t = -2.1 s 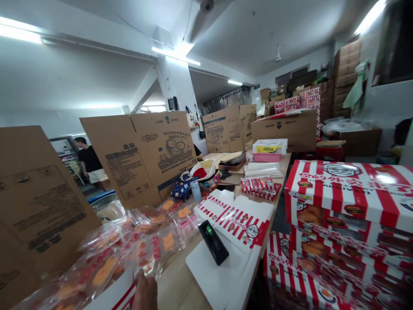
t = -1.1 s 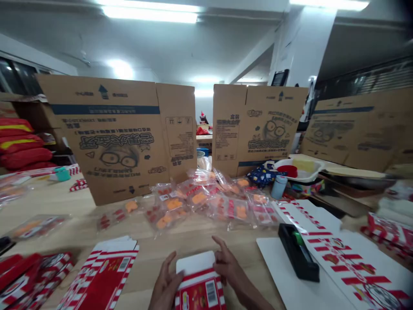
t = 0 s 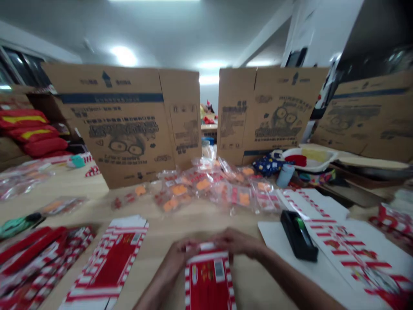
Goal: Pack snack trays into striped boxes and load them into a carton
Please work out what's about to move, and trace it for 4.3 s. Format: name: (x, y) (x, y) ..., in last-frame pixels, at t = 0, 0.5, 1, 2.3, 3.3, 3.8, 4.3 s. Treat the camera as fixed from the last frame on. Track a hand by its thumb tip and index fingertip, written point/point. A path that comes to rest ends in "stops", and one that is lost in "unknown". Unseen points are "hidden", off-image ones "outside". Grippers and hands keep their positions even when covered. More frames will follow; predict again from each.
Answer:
red and white striped snack box: (208, 282) outside outside (211, 259) (222, 233) (227, 229) (218, 231)
left hand: (202, 244)/(203, 243) (199, 265)/(203, 260) (204, 277)/(207, 261) (210, 282)/(212, 277) (210, 227)/(211, 221) (219, 224)/(221, 222) (212, 229)/(215, 230)
right hand: (215, 246)/(212, 251) (221, 258)/(219, 262) (229, 263)/(223, 263) (212, 256)/(221, 256) (308, 227)/(312, 235) (308, 236)/(313, 241) (316, 258)/(322, 264)

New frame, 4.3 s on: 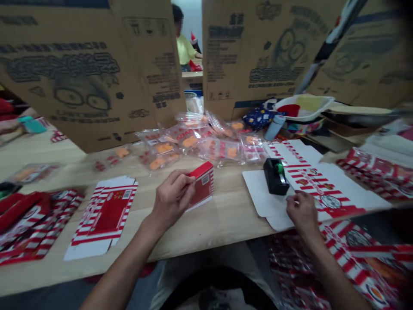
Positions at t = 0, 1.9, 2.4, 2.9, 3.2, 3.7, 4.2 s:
red and white striped snack box: (199, 185) (181, 187) (183, 207) (196, 191) (198, 191) (196, 196) (166, 200)
left hand: (192, 184)/(195, 185) (177, 179)/(174, 165) (177, 206)/(172, 195) (192, 185)/(191, 191) (198, 171)/(194, 170) (191, 183)/(184, 180) (175, 192)/(169, 185)
right hand: (286, 196)/(290, 200) (201, 193)/(216, 163) unknown

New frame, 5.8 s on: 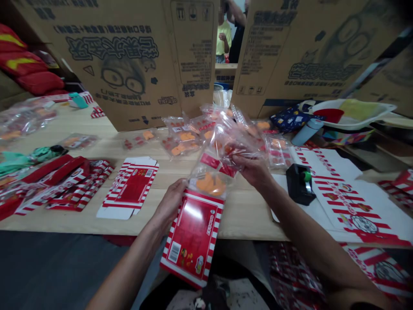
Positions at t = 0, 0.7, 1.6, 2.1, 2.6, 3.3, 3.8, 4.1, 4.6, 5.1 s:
red and white striped snack box: (194, 234) (195, 241) (188, 249) (187, 190) (187, 186) (193, 173) (201, 167) (198, 166) (202, 169) (201, 172)
clear wrapped snack tray: (219, 157) (212, 173) (208, 148) (205, 128) (180, 155) (191, 159) hidden hidden hidden hidden
left hand: (193, 183)/(193, 185) (185, 192)/(184, 196) (179, 200)/(174, 201) (166, 171)/(160, 153) (166, 163)/(167, 160) (180, 167)/(166, 152) (187, 165)/(190, 162) (186, 168)/(186, 163) (189, 165)/(187, 164) (187, 171)/(180, 161)
right hand: (233, 157)/(231, 145) (223, 174)/(226, 172) unknown

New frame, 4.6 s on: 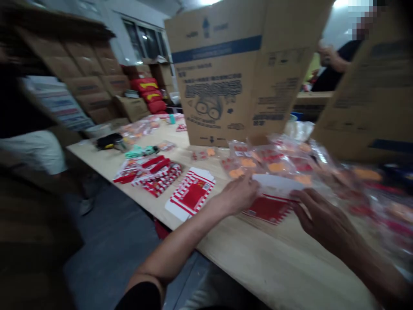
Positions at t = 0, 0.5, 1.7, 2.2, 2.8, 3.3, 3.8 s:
red and white striped snack box: (271, 202) (268, 204) (270, 194) (274, 196) (291, 207) (322, 235) (325, 237)
left hand: (257, 193)/(253, 190) (254, 198)/(247, 185) (263, 185)/(256, 183) (258, 183)/(261, 184) (283, 200)/(298, 197) (315, 221)/(319, 215) (317, 227)/(321, 226)
right hand: (291, 202)/(288, 198) (287, 213)/(295, 194) (296, 197)/(284, 190) (297, 195)/(290, 196) (356, 224)/(337, 204) outside outside

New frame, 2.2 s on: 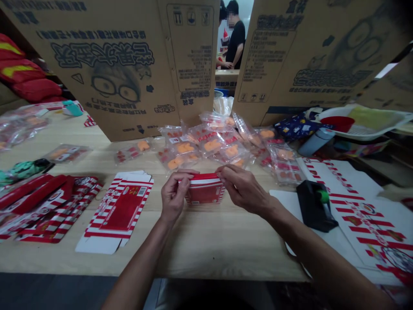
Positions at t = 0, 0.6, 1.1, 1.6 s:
red and white striped snack box: (205, 189) (220, 197) (247, 214) (249, 217)
left hand: (188, 181)/(191, 179) (213, 192)/(224, 184) (240, 203)/(243, 195) (241, 210)/(244, 208)
right hand: (225, 180)/(219, 184) (268, 188)/(254, 176) (336, 208)/(333, 210) (338, 231)/(337, 239)

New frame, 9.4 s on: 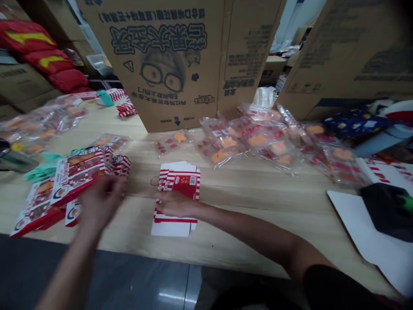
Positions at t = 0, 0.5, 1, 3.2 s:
red and white striped snack box: (177, 195) (223, 197) (295, 200) (329, 216)
right hand: (155, 208)/(147, 203) (312, 229)/(297, 223) (367, 218)/(354, 192) (321, 205)/(312, 198)

